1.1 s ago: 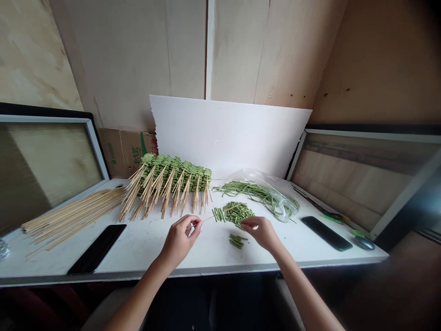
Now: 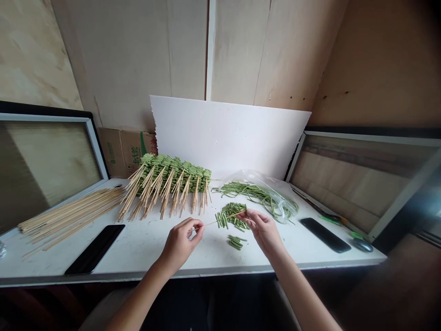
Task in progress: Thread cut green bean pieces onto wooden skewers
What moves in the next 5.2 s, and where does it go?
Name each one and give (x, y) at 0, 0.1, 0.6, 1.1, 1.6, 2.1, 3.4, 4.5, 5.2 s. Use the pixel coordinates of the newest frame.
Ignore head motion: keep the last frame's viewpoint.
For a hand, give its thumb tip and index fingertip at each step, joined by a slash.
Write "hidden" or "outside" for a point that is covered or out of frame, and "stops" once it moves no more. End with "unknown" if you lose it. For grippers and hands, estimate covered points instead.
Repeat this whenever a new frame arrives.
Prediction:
cut green bean piece: (245, 212) (245, 212) (245, 213) (242, 214) (231, 221) (223, 217) hidden hidden hidden
cut green bean piece: hidden hidden hidden hidden hidden (241, 238) (247, 213) stops
right hand: (249, 210)/(244, 213) (249, 211)/(244, 212) (248, 210)/(243, 213) (246, 212)/(240, 213) (234, 219)/(230, 221) (243, 240)/(241, 241) (251, 212)/(245, 214) (246, 213)/(241, 215) (248, 212)/(244, 211)

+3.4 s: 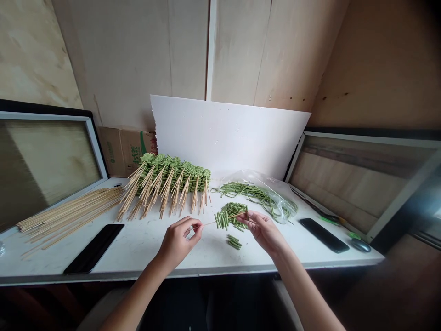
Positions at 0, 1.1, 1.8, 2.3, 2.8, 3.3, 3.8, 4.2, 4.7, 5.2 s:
cut green bean piece: (246, 212) (243, 214) (245, 212) (247, 211) (239, 217) (231, 216) hidden hidden hidden hidden
right hand: (250, 212)/(245, 214) (245, 213)/(241, 215) (247, 212)/(243, 211) (247, 212)/(246, 211) (239, 217)/(238, 221) (235, 219)/(232, 216) (235, 236)/(235, 240) (236, 234)/(232, 234) (236, 249)/(236, 246) (238, 243)/(233, 239)

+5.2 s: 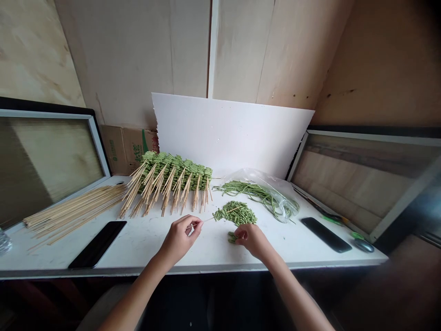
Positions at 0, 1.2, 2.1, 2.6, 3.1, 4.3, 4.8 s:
cut green bean piece: (235, 238) (246, 212) (246, 212) (244, 213) (234, 218) hidden hidden
cut green bean piece: hidden hidden hidden hidden hidden (245, 220) (245, 210)
right hand: (239, 241)/(235, 237) (249, 210)/(244, 210) (248, 210)/(246, 210) (247, 211)/(245, 212) (236, 218)/(235, 219) (242, 217)/(243, 218) (248, 209)/(244, 210)

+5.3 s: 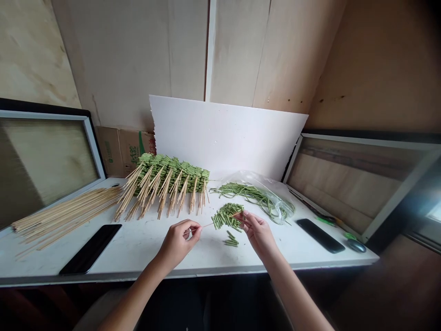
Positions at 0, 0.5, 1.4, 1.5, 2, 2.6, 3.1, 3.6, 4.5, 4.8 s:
cut green bean piece: (242, 213) (242, 214) (237, 216) (237, 217) (238, 216) (235, 217) (234, 217) (232, 218) hidden hidden
right hand: (244, 212)/(241, 213) (245, 211)/(241, 214) (240, 215)/(236, 216) (239, 215)/(235, 216) (241, 213)/(238, 217) (237, 215)/(233, 218) (237, 216)/(233, 217) (237, 217)/(233, 219) (235, 219)/(234, 217) (237, 229)/(238, 232)

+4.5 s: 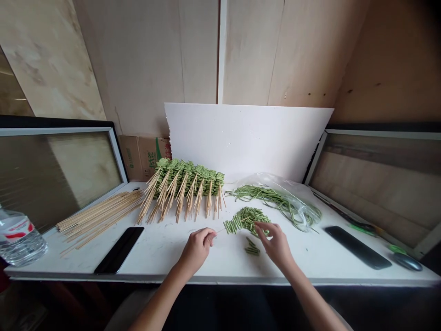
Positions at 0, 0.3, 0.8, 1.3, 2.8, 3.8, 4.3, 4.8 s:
wooden skewer with green bean pieces: (229, 227) (229, 228) (229, 230) (232, 233) (229, 229) (232, 232) (233, 233) (235, 235)
cut green bean piece: hidden (259, 238) (256, 223) (254, 224) hidden hidden hidden hidden
cut green bean piece: hidden hidden hidden hidden (248, 242) (254, 224) (252, 227) (248, 230)
left hand: (214, 233)/(216, 240) (212, 233)/(214, 240) (213, 234)/(215, 241) (216, 237)/(217, 244) (212, 234)/(213, 242) (215, 236)/(218, 244) (216, 237)/(216, 247) (220, 240)/(220, 250)
right hand: (255, 227)/(254, 224) (257, 236)/(258, 240) (260, 223)/(254, 222) (258, 225)/(251, 226) (250, 241)/(249, 243) (257, 224)/(252, 224) (255, 226)/(250, 226) (251, 228)/(248, 228)

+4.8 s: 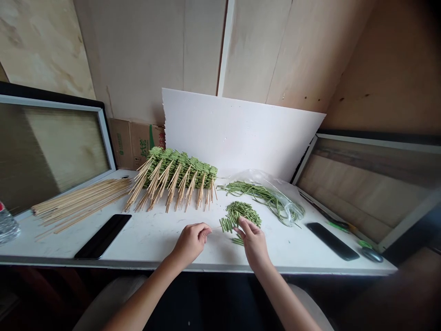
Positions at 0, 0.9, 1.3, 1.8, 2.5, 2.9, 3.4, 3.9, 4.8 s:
wooden skewer with green bean pieces: (225, 224) (219, 215) (220, 216) (221, 218) (225, 222) (225, 222) (224, 222) (224, 223) (228, 222)
cut green bean piece: hidden (241, 238) (242, 238) (245, 219) (249, 215) (249, 216) (245, 217) (242, 219) (244, 216)
left hand: (210, 228)/(210, 238) (202, 221)/(204, 227) (202, 222)/(203, 229) (206, 222)/(205, 229) (210, 226)/(210, 233) (210, 226)/(209, 234) (209, 226)/(208, 234) (207, 226)/(208, 235) (210, 228)/(212, 233)
right hand: (241, 218)/(237, 219) (244, 238)/(243, 241) (243, 236)/(243, 239) (247, 220)/(242, 219) (252, 215)/(249, 214) (250, 214)/(248, 214) (248, 215)/(246, 214) (247, 216)/(244, 216) (251, 214)/(249, 215)

